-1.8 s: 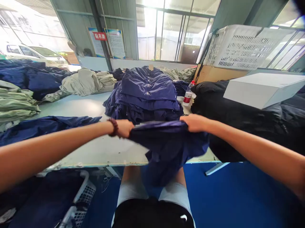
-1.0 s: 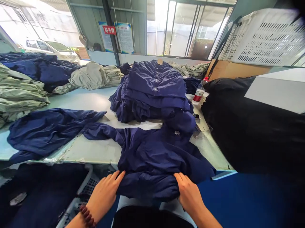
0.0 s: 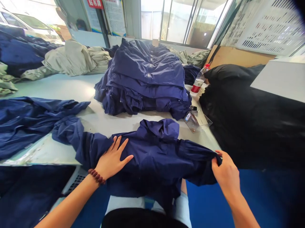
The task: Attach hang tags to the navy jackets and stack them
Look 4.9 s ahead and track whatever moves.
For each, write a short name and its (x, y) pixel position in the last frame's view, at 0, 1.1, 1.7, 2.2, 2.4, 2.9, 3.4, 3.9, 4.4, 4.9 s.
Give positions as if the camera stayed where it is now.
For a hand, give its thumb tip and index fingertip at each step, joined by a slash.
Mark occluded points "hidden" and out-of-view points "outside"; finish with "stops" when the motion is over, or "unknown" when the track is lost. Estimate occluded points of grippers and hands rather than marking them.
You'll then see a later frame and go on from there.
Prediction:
navy hooded jacket: (149, 160) (155, 154) (155, 154) (155, 154) (155, 154) (155, 154) (152, 156) stops
printed hang tag with cord: hidden hidden (191, 115) (178, 121) (179, 129) (175, 135) (180, 140) (179, 141) (183, 144) (182, 144)
left hand: (131, 155)/(127, 140) (152, 131)/(152, 124) (152, 131)/(153, 125) (153, 133)/(155, 127) (155, 134)/(157, 128) (163, 137)/(162, 130) (162, 130)/(159, 134) (162, 133)/(159, 132) stops
right hand: (215, 157)/(215, 151) (191, 110)/(195, 109) (195, 112)/(194, 111) (187, 112)/(185, 113) (178, 117)/(178, 120) (172, 122)/(173, 127) (172, 127)/(176, 131) (173, 129)/(176, 132) (173, 132)/(177, 134) (173, 131)/(178, 134)

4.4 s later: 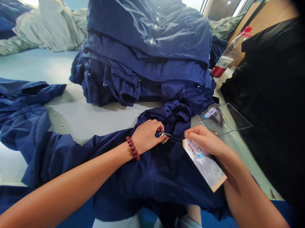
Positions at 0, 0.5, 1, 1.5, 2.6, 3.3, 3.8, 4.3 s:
printed hang tag with cord: (204, 164) (203, 162) (207, 163) (208, 163) (209, 169) (203, 167) (205, 167) (181, 157)
right hand: (186, 138)/(195, 144) (186, 137)/(195, 142) (187, 138)/(196, 142) (187, 138)/(197, 142) (185, 140)/(195, 146) (185, 140)/(195, 147) (184, 139)/(194, 146) (177, 135)/(182, 145)

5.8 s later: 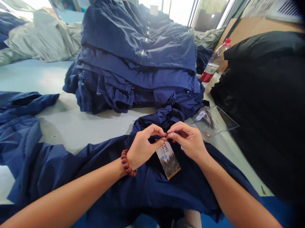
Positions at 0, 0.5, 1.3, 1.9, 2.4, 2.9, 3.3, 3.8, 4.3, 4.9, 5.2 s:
left hand: (166, 139)/(164, 136) (168, 139)/(168, 138) (168, 139)/(167, 141) (168, 140)/(168, 143) (167, 140)/(170, 145) (167, 143)/(173, 146) (167, 139)/(170, 143) (162, 137)/(165, 143) (167, 139)/(169, 142) (165, 135)/(166, 139) (165, 133)/(167, 137)
right hand: (169, 135)/(169, 133) (172, 131)/(172, 129) (166, 136)/(166, 129) (166, 137)/(164, 134) (168, 134)/(166, 132) (169, 135)/(167, 133) (174, 129)/(173, 128) (174, 128)/(173, 129) (169, 136)/(170, 138) (172, 134)/(167, 133) (172, 132)/(169, 132)

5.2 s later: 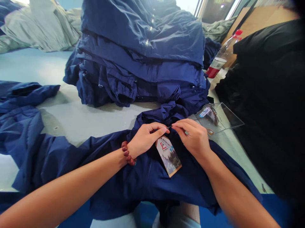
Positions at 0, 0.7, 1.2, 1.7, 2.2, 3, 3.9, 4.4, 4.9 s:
left hand: (168, 128)/(169, 133) (166, 132)/(169, 132) (166, 136)/(168, 139) (167, 137)/(169, 138) (168, 136)/(168, 135) (164, 135)/(166, 135) (166, 134)/(167, 135) (168, 133)/(168, 135) (166, 131)/(168, 133)
right hand: (175, 127)/(172, 127) (168, 132)/(167, 135) (168, 136)/(166, 139) (170, 133)/(169, 136) (168, 131)/(169, 135) (170, 136)/(166, 135) (168, 134)/(167, 136) (169, 131)/(167, 135) (170, 131)/(169, 132)

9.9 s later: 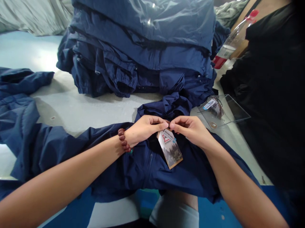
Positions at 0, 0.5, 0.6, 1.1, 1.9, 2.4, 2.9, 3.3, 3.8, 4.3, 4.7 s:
right hand: (170, 126)/(170, 128) (169, 125)/(169, 126) (169, 125)/(169, 126) (169, 127)/(170, 127) (170, 125)/(170, 126) (171, 125)/(170, 126) (171, 123)/(170, 125) (170, 124)/(169, 124) (170, 123)/(169, 123) stops

